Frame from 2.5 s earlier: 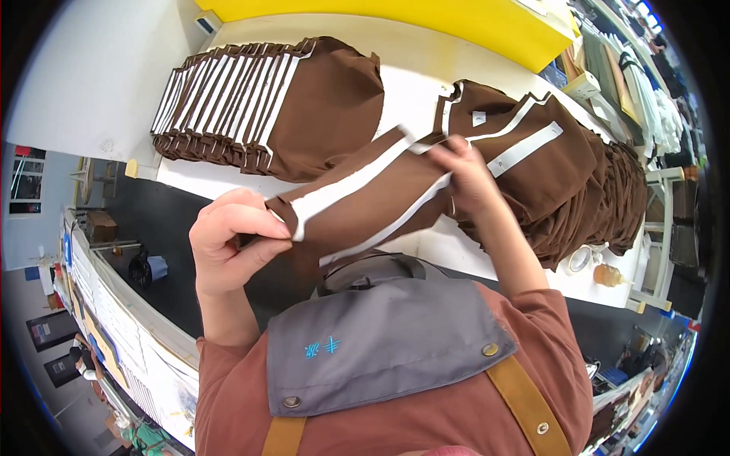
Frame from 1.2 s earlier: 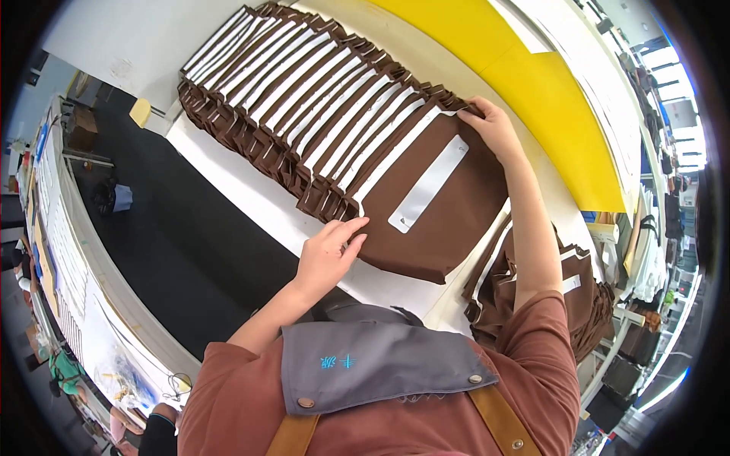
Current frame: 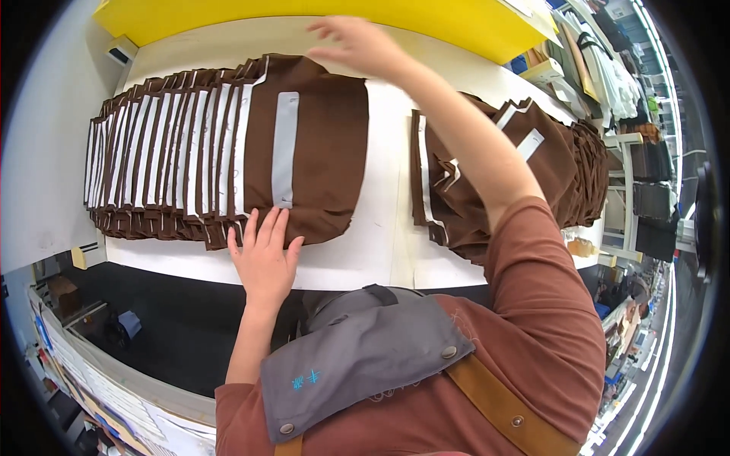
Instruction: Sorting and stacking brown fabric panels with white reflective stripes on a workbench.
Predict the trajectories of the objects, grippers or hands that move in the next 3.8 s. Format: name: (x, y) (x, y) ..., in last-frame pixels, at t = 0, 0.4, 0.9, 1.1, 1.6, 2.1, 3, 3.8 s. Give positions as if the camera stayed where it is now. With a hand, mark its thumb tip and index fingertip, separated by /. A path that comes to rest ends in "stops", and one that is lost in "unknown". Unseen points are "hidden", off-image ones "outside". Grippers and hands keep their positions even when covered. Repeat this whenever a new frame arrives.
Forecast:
brown fabric panel with white stripes: (536, 157) (517, 182) (569, 221) (576, 251) (552, 308) (557, 330) (498, 242) (317, 161)
left hand: (299, 238)/(282, 211) (393, 240)/(395, 222) (449, 197)/(435, 184) (445, 213)/(439, 201) (437, 232)/(458, 203) (425, 255)/(443, 211) (405, 252)/(398, 244) (296, 237)/(282, 222)
right hand: (318, 51)/(321, 32) (518, 108)/(530, 106) (603, 147)/(607, 138) (623, 149)/(619, 137) (592, 333)/(607, 316) (635, 270)/(638, 251) (554, 164)/(549, 148) (313, 56)/(316, 47)

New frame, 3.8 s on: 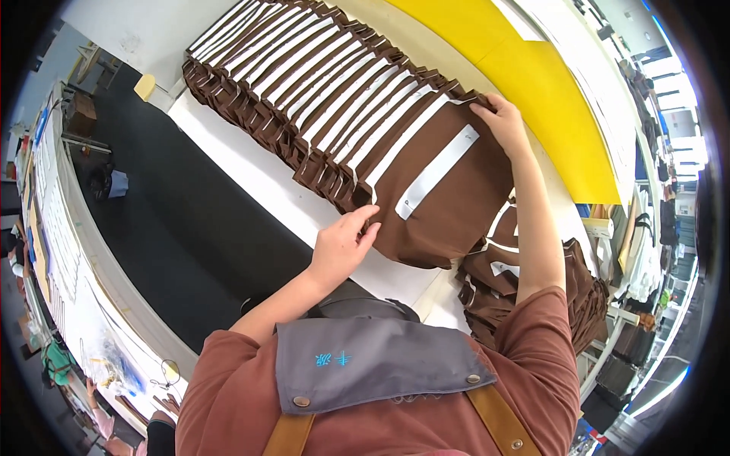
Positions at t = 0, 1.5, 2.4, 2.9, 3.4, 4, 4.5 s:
brown fabric panel with white stripes: (529, 284) (529, 284) (541, 277) (496, 289) (513, 287) (451, 190) (446, 178)
left hand: (376, 224)/(375, 205) (373, 227)/(380, 204) (475, 274)/(469, 270) (440, 282)/(435, 282) (441, 304)/(434, 289) (390, 239)/(389, 222) (385, 222)/(384, 203)
right hand: (475, 106)/(478, 100) (552, 169)/(554, 163) (603, 272)/(600, 269) (545, 259)/(549, 263) (579, 254)/(583, 249) (489, 126)/(495, 123) (488, 126)/(493, 125)

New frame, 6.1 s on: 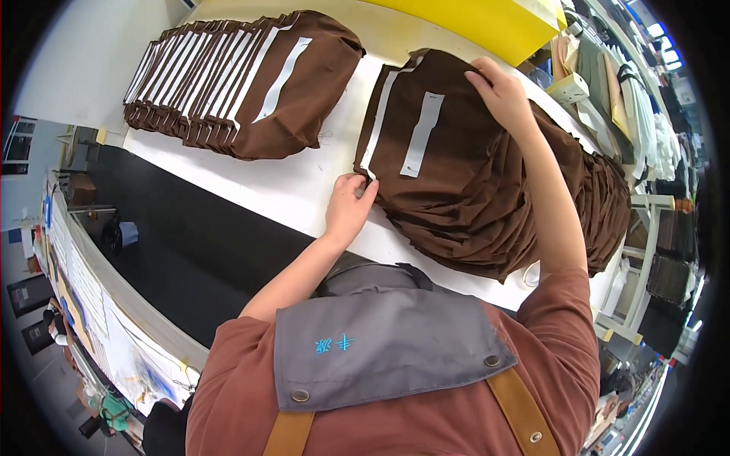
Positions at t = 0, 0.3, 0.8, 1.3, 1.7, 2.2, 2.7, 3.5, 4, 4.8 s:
brown fabric panel with white stripes: (433, 135) (459, 144) (467, 174) (464, 196) (466, 209) (431, 258) (432, 298) (391, 279) (381, 260) (381, 269)
left hand: (377, 184)/(364, 183) (380, 184)/(364, 172) (363, 191)/(361, 185) (362, 193)/(358, 183) (427, 187)/(435, 151) (397, 214)/(402, 206) (366, 253)/(376, 252) (345, 269)/(350, 272) (330, 236)/(336, 222) (358, 249)/(355, 246)
right hand: (469, 75)/(473, 68) (536, 85)/(538, 73) (557, 131)/(555, 122) (551, 193)/(557, 183) (485, 233)/(502, 222) (422, 284)/(432, 272) (381, 246)/(354, 208) (381, 208)/(357, 199) (476, 214)/(456, 202) (448, 220)/(455, 200)

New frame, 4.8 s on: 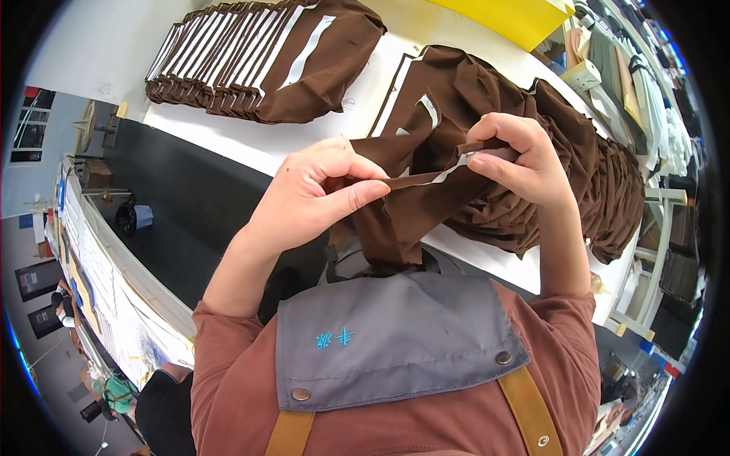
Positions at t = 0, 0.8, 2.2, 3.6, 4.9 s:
brown fabric panel with white stripes: (405, 199) (392, 178) (434, 162) (467, 160) (344, 68)
left hand: (381, 186)/(378, 187) (362, 188)/(371, 186) (409, 155)/(398, 138) (393, 180)/(407, 182) (330, 135)/(337, 161)
right hand: (468, 163)/(474, 146) (433, 191)/(441, 133) (408, 246)/(445, 166) (563, 144)/(562, 134) (375, 24)/(382, 24)

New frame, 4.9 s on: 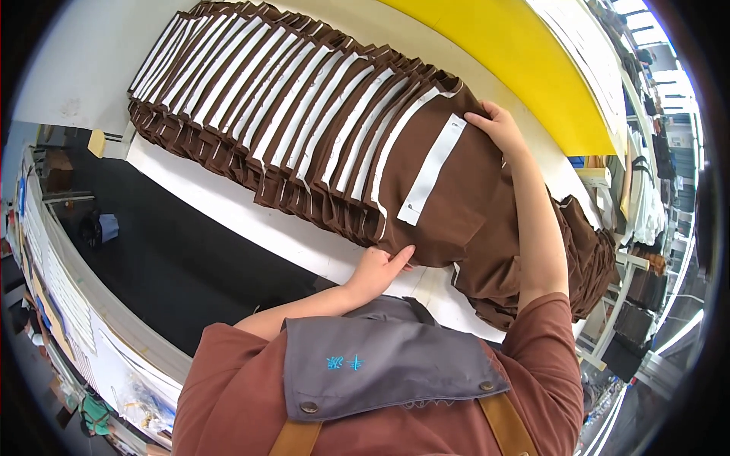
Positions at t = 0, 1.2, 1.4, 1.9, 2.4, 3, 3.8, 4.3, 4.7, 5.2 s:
brown fabric panel with white edge stripe: hidden (503, 236) (527, 242) (512, 280) (512, 287) (512, 272) (452, 183) stops
brown fabric panel with white stripes: hidden hidden hidden (533, 232) (533, 232) (533, 232) (533, 232) (533, 232) (522, 252) (565, 291)
left hand: (410, 249)/(405, 266) (454, 282)/(442, 275) (457, 280)/(452, 276) (466, 292)/(462, 278) (465, 291)/(458, 268) (422, 305)/(421, 271) (400, 242)/(396, 223) (382, 238)/(380, 220) (427, 285)/(423, 272) (471, 279)/(461, 270)
right hand: (468, 115)/(467, 109) (532, 173)/(532, 169) (584, 216)/(585, 209) (568, 242)/(566, 239) (569, 251)/(568, 245) (576, 224)/(576, 206) (479, 107)/(476, 106) (527, 134)/(531, 124) (532, 178)/(536, 174) (604, 235)/(604, 228)

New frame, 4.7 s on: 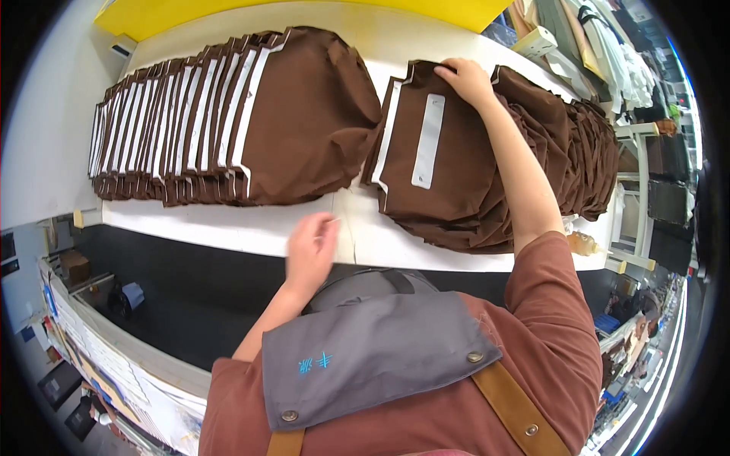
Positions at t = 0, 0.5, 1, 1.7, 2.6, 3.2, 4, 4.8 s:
brown fabric panel with white stripes: (439, 146) (478, 157) (487, 198) (309, 120) (318, 116) (326, 119) (326, 119) hidden
brown fabric panel with white stripes: hidden hidden (437, 151) (437, 151) (437, 151) (458, 151) (582, 243) (324, 124)
left hand: (335, 227)/(330, 215) (390, 203)/(379, 198) (398, 224)/(399, 221) (282, 206)/(246, 173) (277, 192)/(274, 173) (377, 217)/(368, 207) (428, 218)/(390, 172) (302, 192)/(296, 172)
right hand: (435, 71)/(442, 65) (532, 71)/(531, 65) (516, 119)/(518, 113) (344, 15)/(351, 13) (326, 38)/(334, 30) (444, 71)/(449, 71) (658, 153)/(652, 135) (359, 36)/(364, 34)

